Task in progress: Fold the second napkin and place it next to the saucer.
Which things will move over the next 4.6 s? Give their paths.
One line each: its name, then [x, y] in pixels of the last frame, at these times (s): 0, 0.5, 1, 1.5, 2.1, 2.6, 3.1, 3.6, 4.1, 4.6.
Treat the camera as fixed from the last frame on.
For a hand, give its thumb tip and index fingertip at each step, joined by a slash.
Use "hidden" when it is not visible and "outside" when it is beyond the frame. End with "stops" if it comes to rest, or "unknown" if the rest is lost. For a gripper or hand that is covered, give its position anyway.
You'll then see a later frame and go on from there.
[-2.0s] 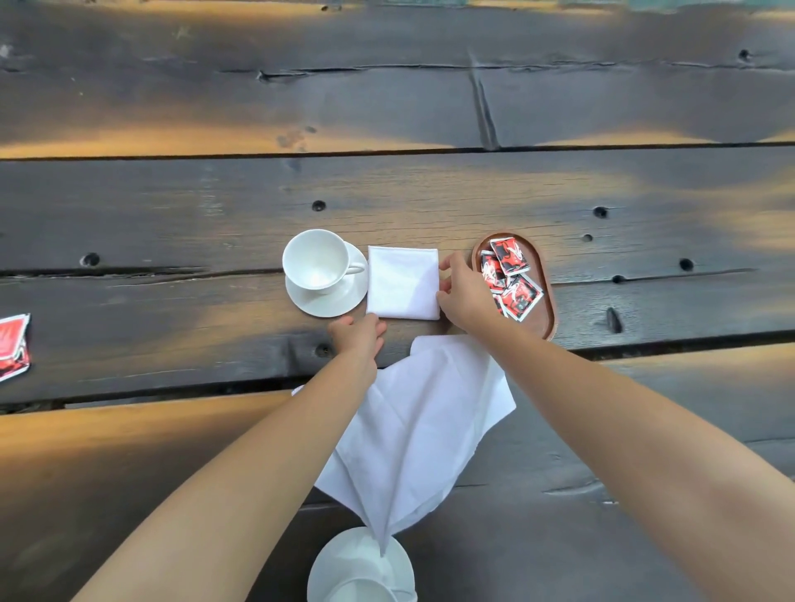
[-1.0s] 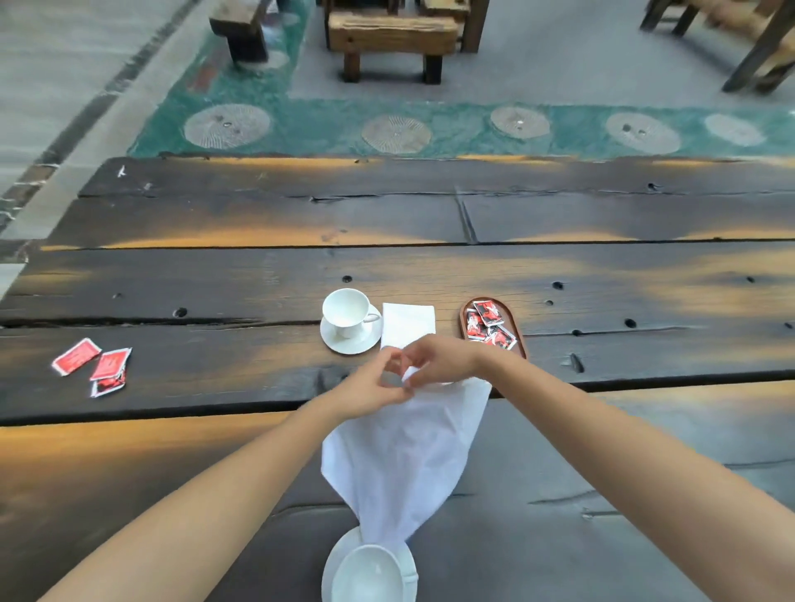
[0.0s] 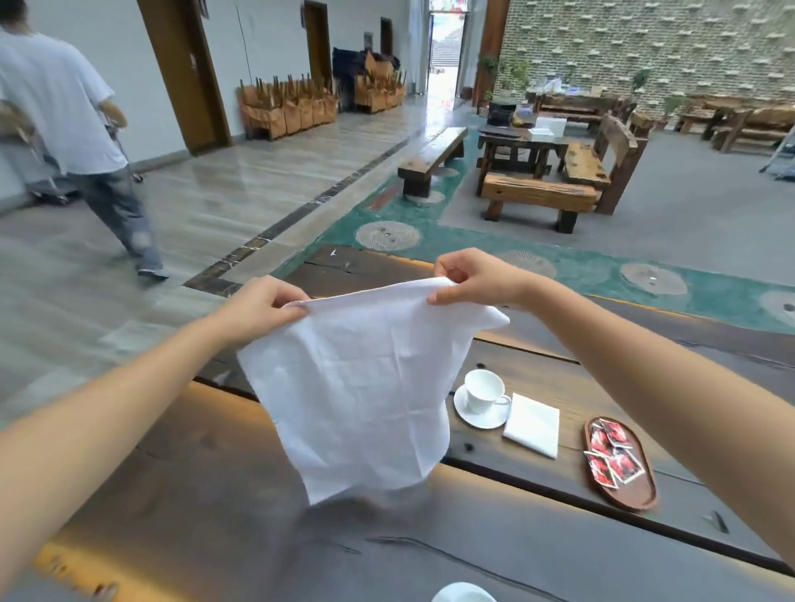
large white cloth napkin: [363, 385] [314, 371] [273, 291] [340, 474] [368, 519] [360, 496] [361, 486] [360, 492] stops
left hand: [304, 310]/[312, 319] [187, 280]/[208, 283] [138, 249]/[143, 246] [225, 550]/[216, 564] outside [219, 516]/[223, 513] [238, 463]/[241, 465] [241, 461]/[244, 464] [303, 455]/[313, 438] [291, 466]/[294, 449]
right hand: [426, 300]/[448, 291] [416, 280]/[418, 272] [391, 223]/[385, 224] [473, 456]/[484, 452] [504, 509]/[505, 506] [454, 414]/[451, 415] [449, 404]/[447, 409] [437, 404]/[438, 408] [426, 445]/[427, 450] [409, 498]/[410, 513]

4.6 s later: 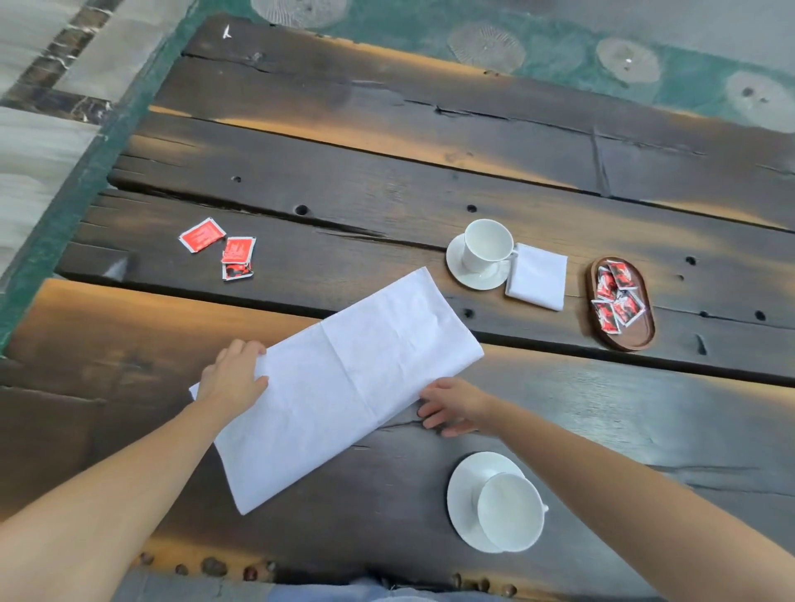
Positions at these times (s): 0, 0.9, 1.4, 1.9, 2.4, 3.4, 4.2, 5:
large white cloth napkin: [345, 379] [353, 371] [357, 369] [357, 369] [357, 369] [355, 379] [357, 390] [353, 364]
left hand: [264, 373]/[260, 351] [309, 399]/[300, 359] [324, 426]/[324, 344] [326, 427]/[325, 346] [316, 491]/[319, 413] [316, 526]/[314, 489] [309, 496]/[313, 489] [293, 345]/[293, 344]
right hand: [418, 390]/[418, 400] [385, 368]/[387, 313] [410, 422]/[410, 337] [405, 420]/[409, 336] [413, 488]/[393, 412] [409, 487]/[407, 481] [434, 456]/[427, 456] [413, 326]/[411, 330]

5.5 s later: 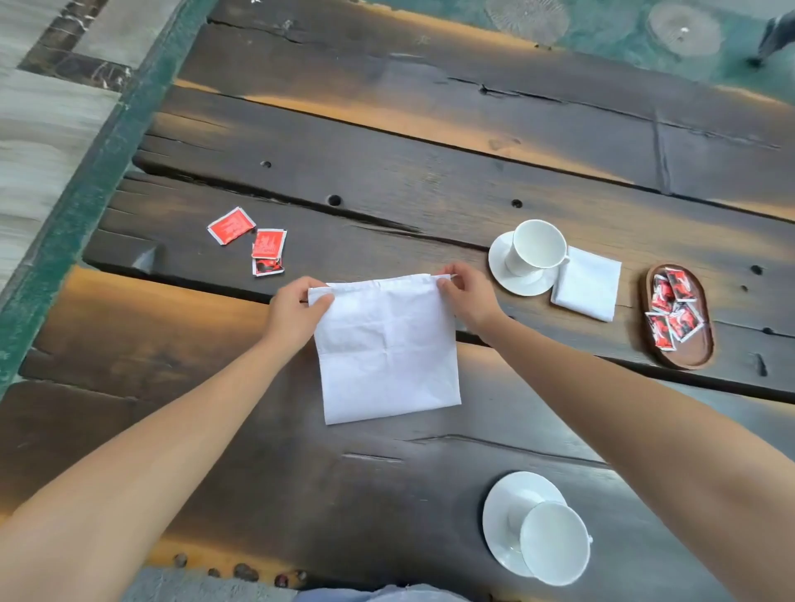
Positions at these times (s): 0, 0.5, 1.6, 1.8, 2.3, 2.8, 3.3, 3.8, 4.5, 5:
large white cloth napkin: [386, 348] [383, 346] [381, 343] [381, 343] [381, 343] [381, 343] [378, 351] [398, 388] [408, 411] [407, 422]
left hand: [328, 296]/[329, 296] [325, 290]/[325, 293] [343, 400]/[337, 311] [345, 399]/[339, 311] [340, 417]/[340, 377] [342, 409]/[342, 367] [354, 434]/[342, 381] [340, 445]/[357, 441] [349, 446]/[353, 426] [345, 435]/[347, 443]
right hand: [442, 280]/[440, 281] [430, 276]/[431, 280] [441, 385]/[427, 302] [441, 385]/[429, 303] [447, 407]/[433, 387] [448, 400]/[441, 392] [446, 390]/[443, 389] [469, 449]/[456, 407] [469, 407]/[465, 406] [467, 401]/[480, 410]

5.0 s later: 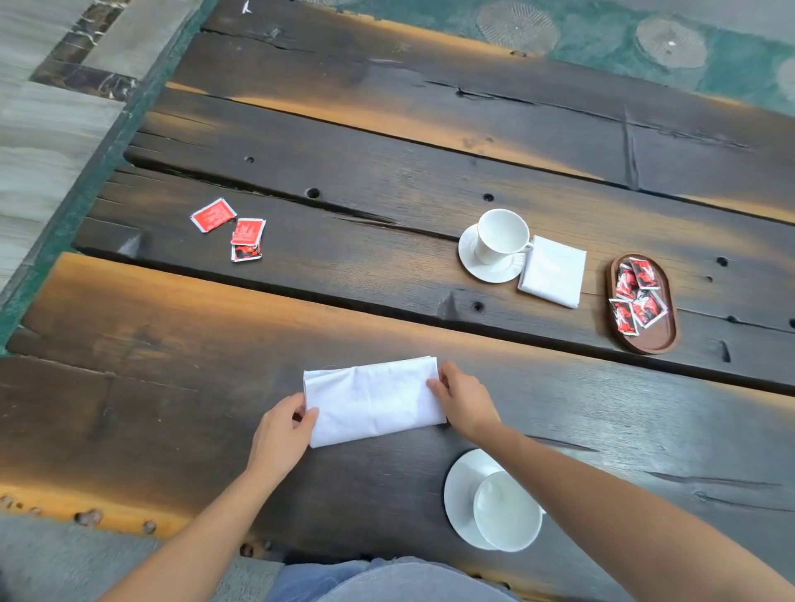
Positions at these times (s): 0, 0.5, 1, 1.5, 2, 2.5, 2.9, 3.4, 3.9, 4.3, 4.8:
large white cloth napkin: [374, 400] [374, 400] [372, 398] [372, 398] [372, 398] [370, 395] [371, 371] [370, 371] [369, 361] [375, 370] [377, 385]
left hand: [312, 411]/[314, 417] [314, 401]/[306, 411] [351, 415]/[335, 368] [363, 419]/[335, 360] [358, 408]/[336, 358] [315, 391]/[311, 370] [330, 419]/[327, 402] [334, 422]/[329, 408] [339, 421]/[344, 370] [353, 411]/[365, 390] [342, 414]/[364, 401]
right hand: [432, 380]/[444, 388] [430, 378]/[440, 385] [400, 403]/[385, 361] [408, 407]/[391, 364] [434, 392]/[416, 370] [421, 418]/[426, 430] [411, 383]/[403, 365] [394, 430]/[383, 408] [404, 403]/[401, 396] [421, 408]/[415, 399] [409, 438]/[399, 399]

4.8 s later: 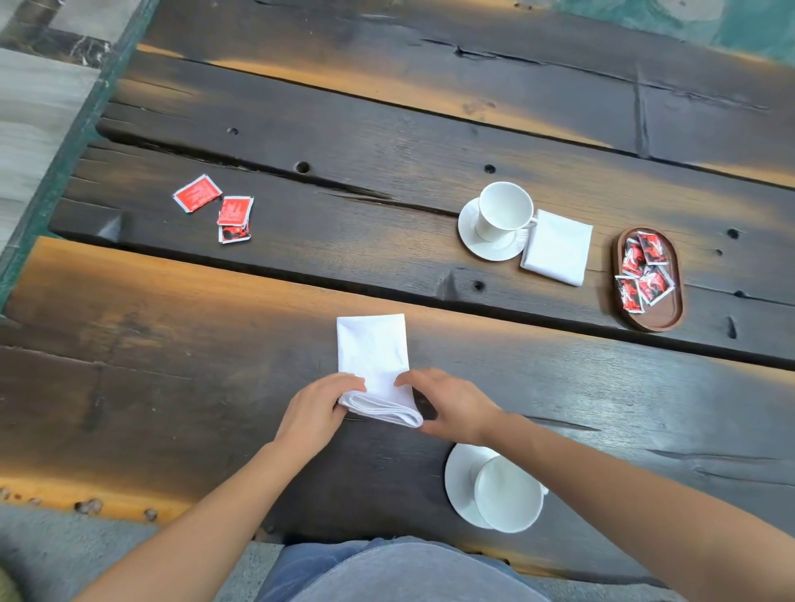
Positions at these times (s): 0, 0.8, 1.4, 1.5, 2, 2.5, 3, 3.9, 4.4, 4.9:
large white cloth napkin: [375, 370] [372, 381] [376, 381] [376, 381] [375, 380] [375, 380] [376, 379] [395, 444] [402, 455] [402, 455]
left hand: [340, 400]/[363, 386] [349, 390]/[350, 389] [352, 380]/[334, 380] [351, 379]/[335, 376] [357, 402]/[349, 358] [362, 403]/[353, 345] [346, 377]/[323, 349] [360, 449]/[359, 420] [367, 459]/[366, 432] [369, 461]/[367, 435]
right hand: [409, 423]/[398, 383] [396, 380]/[403, 370] [403, 368]/[411, 375] [404, 367]/[413, 380] [397, 397]/[394, 355] [391, 408]/[387, 345] [411, 352]/[416, 332] [426, 423]/[431, 413] [432, 431]/[440, 421] [432, 432]/[439, 421]

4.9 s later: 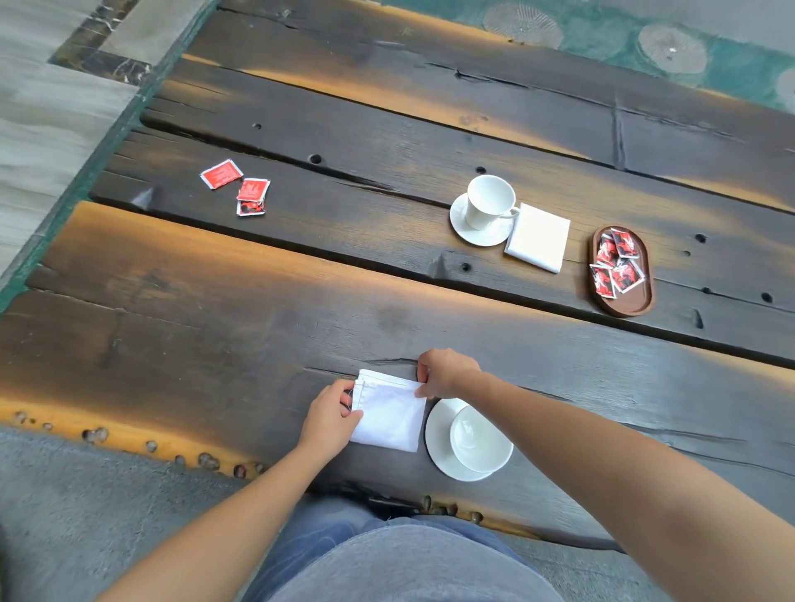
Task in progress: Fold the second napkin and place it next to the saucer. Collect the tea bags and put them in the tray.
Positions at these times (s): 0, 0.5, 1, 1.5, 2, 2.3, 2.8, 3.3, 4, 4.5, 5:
red tea bag: [253, 189] [253, 189] [253, 189] [253, 189] [247, 189] [242, 187] [204, 218] [201, 228] [188, 227] stops
red and black tea bag: [251, 209] [251, 209] [251, 209] [251, 209] [251, 209] [251, 209] [236, 195] [255, 208] [224, 225] [210, 232] [212, 234]
left hand: [356, 412]/[356, 390] [330, 405]/[321, 378] [246, 299]/[243, 266] [187, 223]/[187, 195] [212, 207]/[210, 185] [211, 201]/[207, 182] [204, 219]/[207, 210] [201, 225]/[203, 221] [200, 216]/[198, 218] [202, 226]/[201, 222] [205, 226]/[205, 222]
right hand: [416, 390]/[424, 380] [402, 365]/[413, 361] [313, 290]/[320, 272] [243, 211]/[252, 198] [249, 194]/[253, 176] [244, 178]/[243, 175] [220, 188]/[226, 187] [243, 215]/[253, 189] [222, 213]/[224, 205] [225, 195]/[221, 194] [232, 183]/[212, 169]

